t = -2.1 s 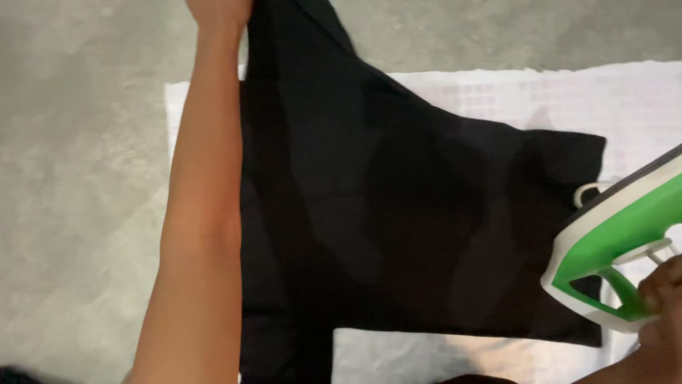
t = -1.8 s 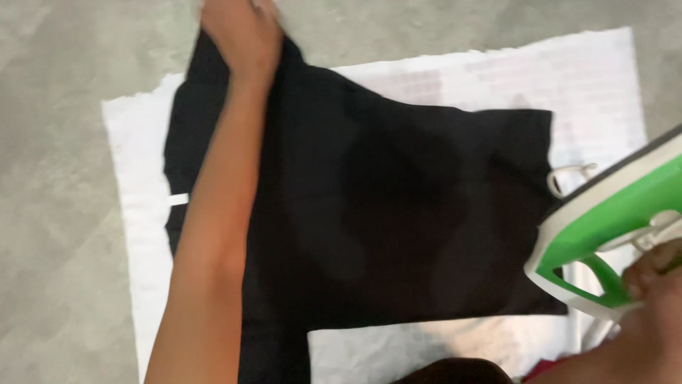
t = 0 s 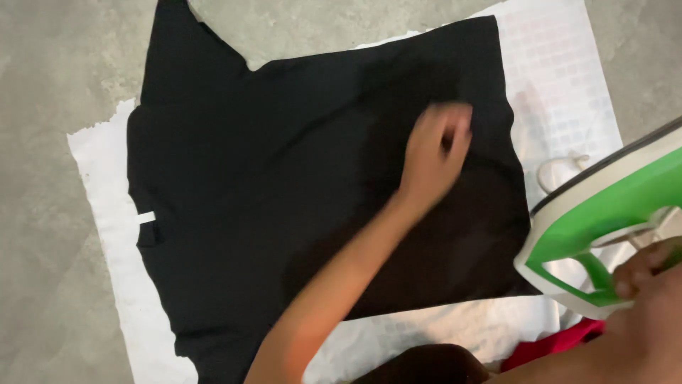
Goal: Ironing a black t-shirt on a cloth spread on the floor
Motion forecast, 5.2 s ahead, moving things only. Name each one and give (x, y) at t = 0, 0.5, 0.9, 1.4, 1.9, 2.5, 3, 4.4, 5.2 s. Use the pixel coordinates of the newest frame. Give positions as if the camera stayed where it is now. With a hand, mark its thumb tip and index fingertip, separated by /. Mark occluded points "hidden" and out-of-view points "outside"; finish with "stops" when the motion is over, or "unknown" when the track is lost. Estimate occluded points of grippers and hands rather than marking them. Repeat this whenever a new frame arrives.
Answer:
green and white iron: (607, 224) (498, 228) (415, 230) (314, 234) (315, 147) (299, 192) (484, 167) (441, 219) (449, 247)
black t-shirt: (320, 187) (365, 191) (349, 176) stops
left hand: (467, 134)/(470, 124) (510, 310)/(510, 313) (369, 265)/(379, 260) (220, 219)/(212, 189) (228, 212)/(209, 184) (230, 213)/(218, 184) (224, 210)/(215, 182) (225, 213)/(221, 183) (218, 209)/(215, 181)

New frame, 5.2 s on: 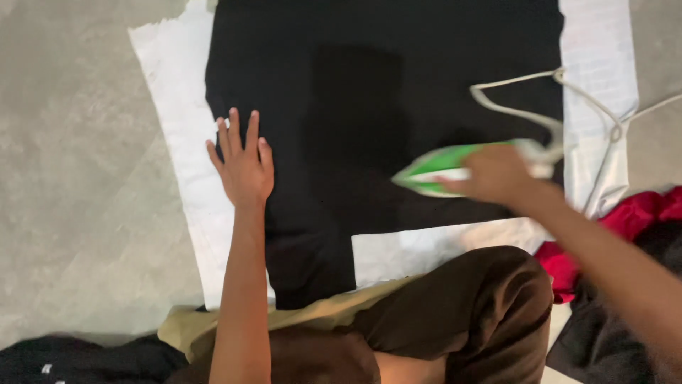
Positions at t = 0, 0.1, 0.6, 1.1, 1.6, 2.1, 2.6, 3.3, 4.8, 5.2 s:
green and white iron: (467, 170) (507, 171) (351, 182) (514, 69) (438, 64) (507, 60) (522, 44) (464, 109) (411, 57) (471, 91)
left hand: (260, 141)/(255, 115) (261, 141)/(255, 115) (265, 139)/(255, 113) (274, 139)/(263, 113) (271, 138)/(263, 111) (278, 140)/(269, 112) (278, 140)/(269, 113) (273, 140)/(268, 113) (260, 151)/(251, 122) (260, 124)/(250, 95)
right hand: (437, 183)/(470, 179) (485, 179)/(513, 178) (314, 195)/(351, 184) (499, 30)/(535, 48) (410, 45)/(452, 47) (485, 53)/(520, 45) (495, 25)/(534, 35) (445, 117)/(478, 108) (397, 37)/(434, 39) (443, 87)/(475, 82)

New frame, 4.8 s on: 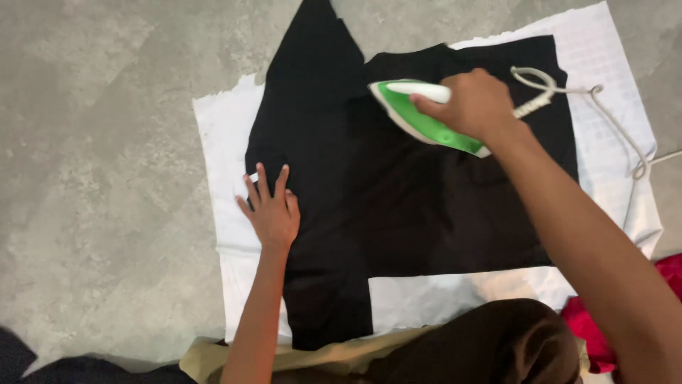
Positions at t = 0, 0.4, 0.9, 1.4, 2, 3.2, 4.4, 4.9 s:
green and white iron: (430, 115) (490, 147) (449, 120) (405, 129) (529, 110) (360, 196) (439, 170) (368, 127)
left hand: (288, 193)/(283, 168) (291, 169)/(285, 144) (294, 163)/(286, 135) (294, 161)/(285, 132) (298, 160)/(290, 131) (282, 180)/(283, 153) (305, 245)/(273, 197) (304, 241)/(274, 198)
right hand: (417, 99)/(452, 100) (461, 142)/(494, 138) (422, 100)/(464, 108) (378, 128)/(411, 117) (506, 103)/(537, 98) (328, 219)/(361, 198) (410, 165)/(451, 159) (340, 105)/(381, 100)

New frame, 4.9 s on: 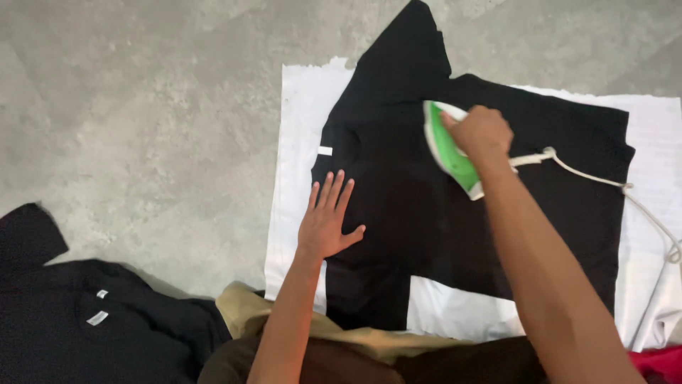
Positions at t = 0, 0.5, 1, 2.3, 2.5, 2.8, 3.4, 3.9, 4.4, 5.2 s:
green and white iron: (455, 146) (465, 137) (570, 195) (371, 134) (373, 136) (372, 133) (379, 136) (398, 172) (388, 193) (372, 184)
left hand: (364, 228)/(351, 179) (364, 232)/(354, 182) (339, 196)/(318, 164) (344, 182)/(337, 152) (344, 182)/(337, 152) (344, 183)/(336, 152) (346, 183)/(336, 151) (345, 180)/(335, 148) (321, 204)/(324, 144) (321, 214)/(323, 149)
right hand: (439, 118)/(475, 127) (444, 111)/(481, 121) (561, 168)/(592, 193) (342, 120)/(382, 115) (343, 124)/(382, 116) (341, 120)/(382, 114) (359, 116)/(391, 120) (374, 150)/(411, 153) (362, 188)/(398, 184) (348, 190)/(383, 176)

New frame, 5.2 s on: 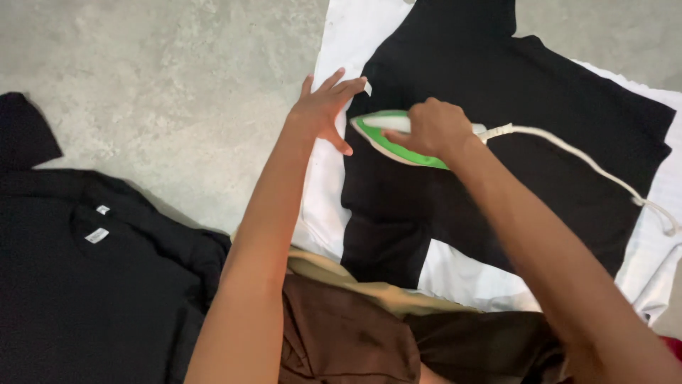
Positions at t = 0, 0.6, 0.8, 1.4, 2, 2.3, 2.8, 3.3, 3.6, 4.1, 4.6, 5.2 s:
green and white iron: (409, 137) (453, 114) (423, 111) (407, 112) (406, 118) (409, 116) (406, 108) (480, 160) (527, 197) (505, 221) (495, 224) (567, 290)
left hand: (350, 160)/(363, 89) (360, 151)/(371, 101) (368, 149)/(374, 102) (359, 162)/(361, 129) (361, 159)/(359, 140) (358, 158)/(358, 140) (357, 158)/(358, 139) (355, 155)/(355, 135) (362, 158)/(360, 131) (380, 208)/(385, 125) (385, 185)/(385, 124) (389, 174)/(384, 122)
right hand: (385, 138)/(420, 131) (433, 92)/(465, 103) (403, 93)/(437, 100) (382, 95)/(422, 95) (380, 114)/(414, 106) (383, 125)/(410, 111) (378, 95)/(417, 94) (462, 139)/(496, 150) (506, 183)/(532, 191) (478, 210)/(497, 217) (465, 219)/(481, 225) (543, 288)/(561, 297)

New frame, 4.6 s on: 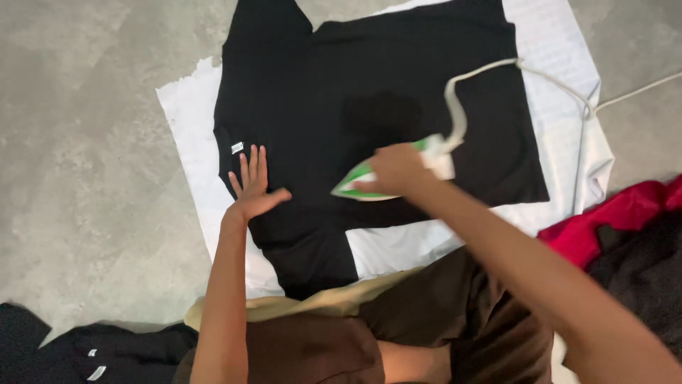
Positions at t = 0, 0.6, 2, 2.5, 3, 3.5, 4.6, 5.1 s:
green and white iron: (390, 171) (497, 185) (398, 128) (396, 119) (421, 107) (355, 108) (350, 86) (461, 76)
left hand: (292, 195)/(262, 148) (290, 184)/(262, 147) (299, 215)/(252, 148) (298, 215)/(251, 151) (299, 216)/(253, 151) (303, 214)/(254, 150) (310, 215)/(264, 150) (306, 211)/(257, 149)
right hand: (357, 185)/(385, 177) (468, 198)/(503, 192) (364, 130)/(401, 121) (364, 118)/(397, 110) (389, 106)/(426, 99) (326, 99)/(355, 90) (320, 70)/(354, 72) (437, 65)/(471, 60)

